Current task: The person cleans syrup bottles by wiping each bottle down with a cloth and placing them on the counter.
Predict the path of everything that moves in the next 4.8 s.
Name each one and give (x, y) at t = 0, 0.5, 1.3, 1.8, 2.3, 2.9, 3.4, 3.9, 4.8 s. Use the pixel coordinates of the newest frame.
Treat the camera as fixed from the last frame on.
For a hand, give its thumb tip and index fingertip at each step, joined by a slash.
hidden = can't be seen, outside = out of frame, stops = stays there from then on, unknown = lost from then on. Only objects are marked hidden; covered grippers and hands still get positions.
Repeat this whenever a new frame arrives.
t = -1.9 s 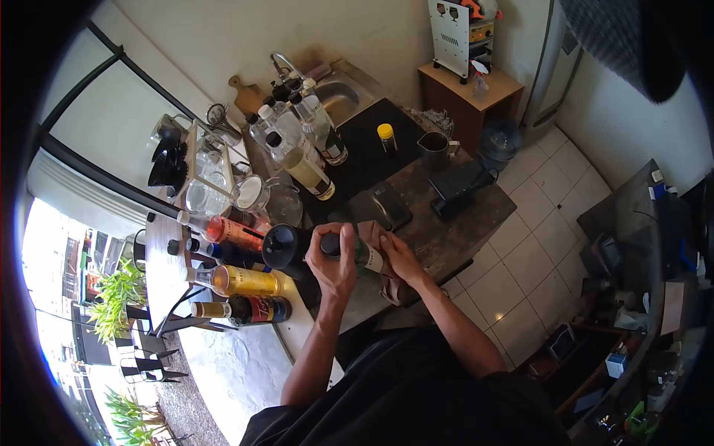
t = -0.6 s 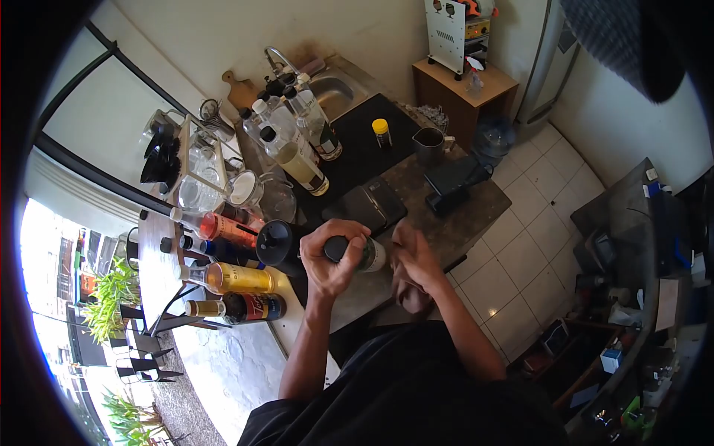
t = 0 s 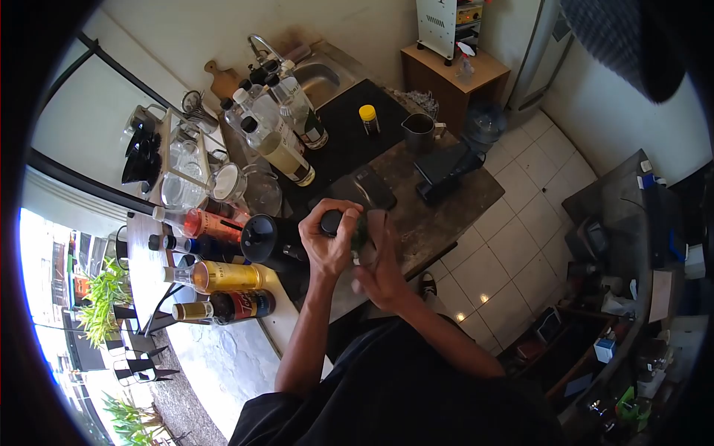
green syrup bottle with black cap: (356, 232) (336, 229) (344, 224) (340, 219) (344, 229) (341, 215) (352, 224) (341, 232) (342, 239)
pinkish-brown cloth: (374, 248) (381, 240) (369, 247) (372, 228) (387, 241) (356, 222) (389, 235) (410, 238) (356, 215)
left hand: (351, 212)/(354, 211) (322, 208)/(309, 203) (338, 215)/(327, 192) (344, 203)/(330, 196) (328, 212)/(340, 202) (329, 206)/(336, 171) (343, 206)/(321, 197) (356, 234)/(321, 204) (365, 260)/(342, 219)
right hand: (360, 264)/(373, 223) (373, 260)/(376, 250) (359, 254)/(371, 223) (356, 252)/(365, 210) (379, 254)/(375, 250) (339, 241)/(348, 199) (377, 247)/(371, 241) (396, 253)/(389, 245) (341, 235)/(319, 211)

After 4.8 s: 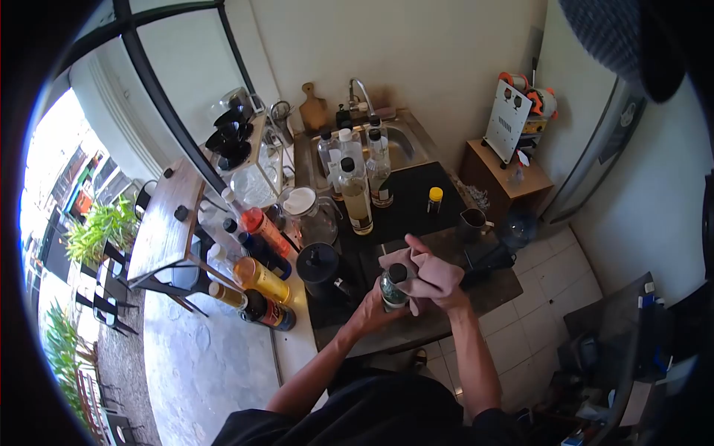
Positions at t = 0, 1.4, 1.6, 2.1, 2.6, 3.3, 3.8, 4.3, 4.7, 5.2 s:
green syrup bottle with black cap: (394, 290) (399, 296) (405, 299) (407, 309) (399, 297) (411, 303) (400, 294) (410, 300) (397, 299) (396, 302)
pinkish-brown cloth: (424, 274) (397, 326) (399, 331) (407, 321) (425, 308) (468, 304) (402, 307) (409, 320) (406, 305) (412, 321)
left hand: (406, 313)/(399, 274) (397, 255)/(392, 283) (408, 259)/(405, 282) (384, 269)/(389, 301) (335, 247)/(352, 278) (401, 261)/(392, 291) (407, 268)/(398, 289) (409, 283)/(408, 289) (400, 295)/(407, 251) (407, 299)/(382, 269)
right hand: (405, 286)/(396, 261) (397, 317)/(407, 294) (400, 328)/(415, 301) (403, 314)/(419, 287) (424, 298)/(411, 297) (453, 307)/(451, 296) (382, 336)/(423, 286) (400, 334)/(413, 303) (398, 326)/(418, 288) (411, 325)/(409, 308)

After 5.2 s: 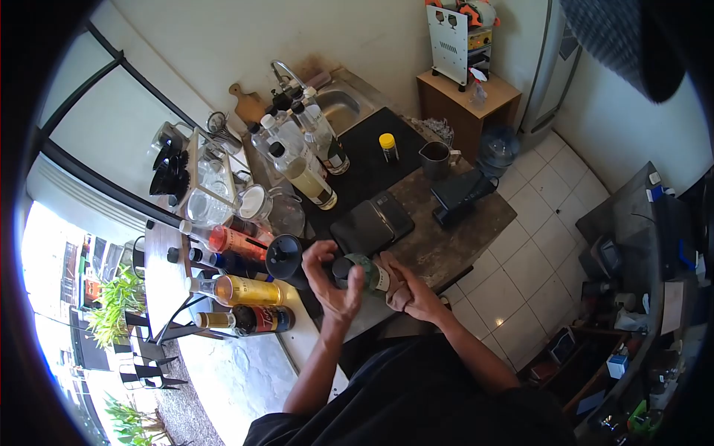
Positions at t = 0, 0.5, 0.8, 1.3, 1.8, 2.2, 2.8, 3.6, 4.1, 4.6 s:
green syrup bottle with black cap: (365, 273) (359, 281) (356, 285) (359, 285) (353, 265) (325, 247) (340, 238) (307, 234) (274, 252) (289, 325)
pinkish-brown cloth: (396, 285) (335, 282) (351, 252) (397, 268) (366, 251) (384, 252) (404, 255) (371, 260) (399, 259) (390, 275)
left hand: (365, 270)/(332, 246) (391, 296)/(359, 272) (382, 301)/(371, 276) (391, 292)/(354, 272) (380, 276)/(354, 255) (366, 267)/(338, 229) (373, 247)/(337, 216) (343, 235)/(307, 225) (308, 248)/(261, 242) (312, 323)/(267, 329)
right hand: (395, 290)/(389, 272) (349, 298)/(336, 252) (355, 257)/(352, 252) (407, 268)/(403, 259) (374, 277)/(365, 262) (397, 279)/(387, 274) (401, 237)/(399, 237) (357, 267)/(367, 227) (407, 276)/(405, 234) (244, 353)/(236, 313)

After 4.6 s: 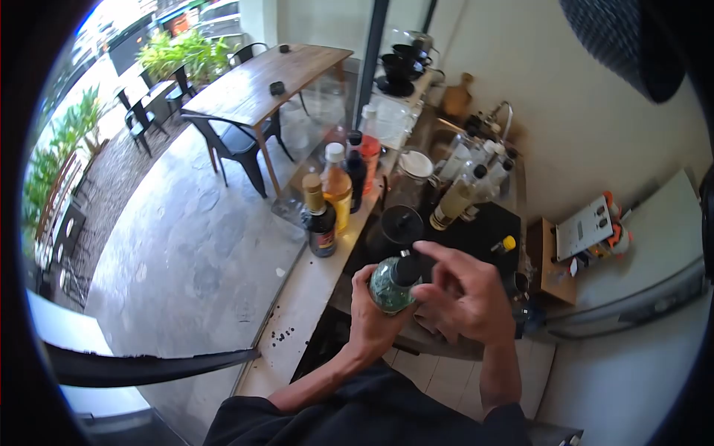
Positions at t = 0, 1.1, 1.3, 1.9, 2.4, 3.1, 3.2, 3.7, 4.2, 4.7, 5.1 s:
green syrup bottle with black cap: (393, 283) (300, 257) (298, 256) (298, 246) stops
pinkish-brown cloth: (435, 323) (435, 323) (435, 323) (435, 323) (435, 323) (435, 323) (435, 323) (443, 322) (449, 321) (464, 309) (450, 279)
pale yellow syrup bottle with black cap: (456, 198) (456, 198) (456, 198) (456, 198) (456, 199) (473, 274) (464, 280) (429, 295) (431, 291) (408, 297) (418, 298)
left hand: (413, 302)/(376, 266) (317, 276)/(293, 269) (312, 272)/(291, 266) (315, 278)/(293, 274) (390, 305)/(380, 293) (484, 302)/(470, 246) (479, 305)/(466, 254) (445, 310)/(437, 275) (442, 310)/(440, 272) (421, 316)/(417, 282) (444, 319)/(449, 294)
right hand: (416, 291)/(423, 253) (291, 254)/(296, 231) (287, 246)/(290, 225) (417, 192)/(417, 177) (470, 172)/(482, 172) (484, 246)/(507, 246) (468, 263)/(491, 264) (438, 281)/(453, 289) (447, 296)/(457, 293) (480, 305)/(475, 300) (456, 281)/(470, 278)

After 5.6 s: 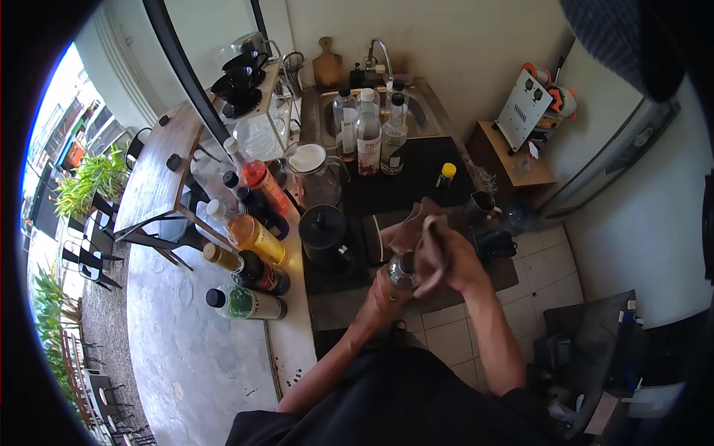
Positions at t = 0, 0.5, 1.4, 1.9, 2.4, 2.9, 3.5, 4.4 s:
pinkish-brown cloth: (422, 242) (389, 269) (410, 274) (411, 265) (426, 271) (450, 300) (413, 281) (411, 284)
pale yellow syrup bottle with black cap: (402, 271) (400, 272) (396, 274) (393, 266) (387, 270) (402, 278) (429, 270) (430, 267)
left hand: (410, 295)/(394, 266) (407, 293)/(405, 271) (401, 297)/(406, 282) (397, 299)/(403, 278) (400, 294)/(402, 271) (407, 298)/(401, 271) (405, 239)/(409, 247) (412, 243)/(402, 248)
right hand: (440, 225)/(422, 226) (390, 274)/(400, 235) (394, 299)/(416, 260) (408, 285)/(426, 248) (411, 295)/(422, 264) (470, 294)/(470, 276) (403, 302)/(411, 271) (426, 284)/(408, 267)

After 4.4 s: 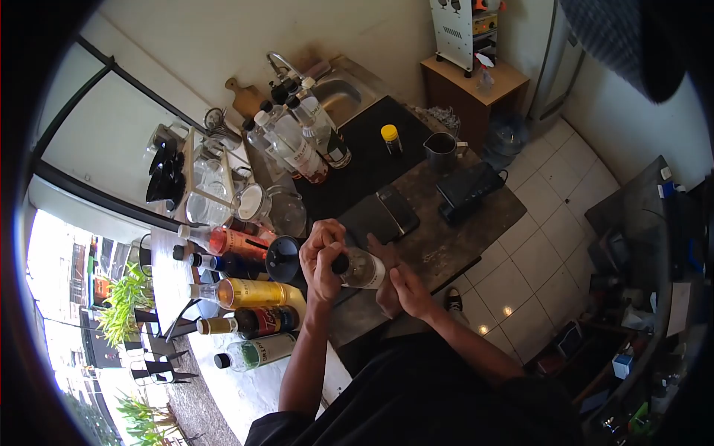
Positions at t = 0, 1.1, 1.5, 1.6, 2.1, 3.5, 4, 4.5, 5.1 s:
pinkish-brown cloth: (386, 277) (357, 241) (386, 267) (381, 264) (373, 262) (361, 255) (391, 279) (370, 259) (354, 266)
pale yellow syrup bottle with black cap: (359, 268) (352, 261) (361, 268) (359, 268) (354, 267) (349, 263) (360, 268) (352, 262) (342, 267)
left hand: (337, 248)/(336, 255) (340, 234)/(339, 250) (343, 239)/(343, 256) (342, 239)/(341, 247) (333, 252)/(308, 225) (350, 243)/(345, 254) (345, 239)/(346, 243) (334, 233)/(340, 243) (339, 248)/(346, 242)
right hand: (393, 274)/(377, 260) (368, 262)/(361, 239) (389, 259)/(376, 254) (384, 262)/(371, 250) (380, 254)/(371, 258) (348, 291)/(371, 249) (385, 289)/(390, 276) (357, 285)/(368, 238) (349, 299)/(356, 268)

